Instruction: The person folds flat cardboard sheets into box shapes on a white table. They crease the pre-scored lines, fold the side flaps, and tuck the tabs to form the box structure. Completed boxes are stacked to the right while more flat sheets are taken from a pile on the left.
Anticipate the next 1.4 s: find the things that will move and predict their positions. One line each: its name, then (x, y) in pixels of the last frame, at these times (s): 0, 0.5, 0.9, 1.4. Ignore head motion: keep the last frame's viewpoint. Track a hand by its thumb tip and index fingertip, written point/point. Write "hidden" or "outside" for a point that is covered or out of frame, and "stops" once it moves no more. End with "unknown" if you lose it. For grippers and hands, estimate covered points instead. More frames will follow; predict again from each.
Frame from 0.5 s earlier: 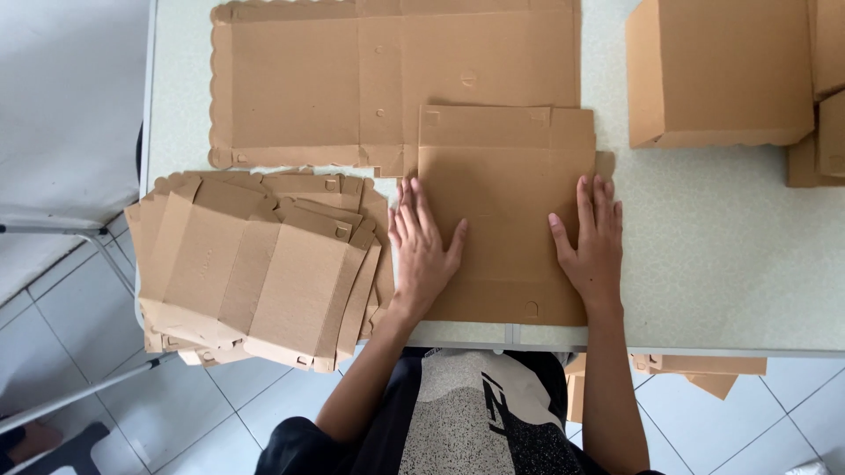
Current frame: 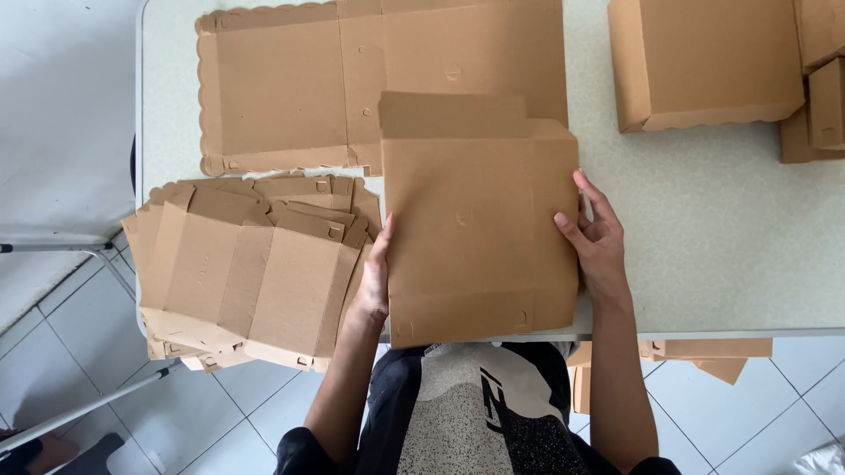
folded brown cardboard box blank: (481, 222) (476, 224) (492, 216) (502, 203)
left hand: (399, 206)/(410, 201) (411, 224)/(393, 200) (424, 218)/(376, 177) (416, 218)/(390, 191)
right hand: (556, 217)/(579, 174) (561, 205)/(569, 177) (526, 223)/(547, 182) (423, 200)/(418, 159)

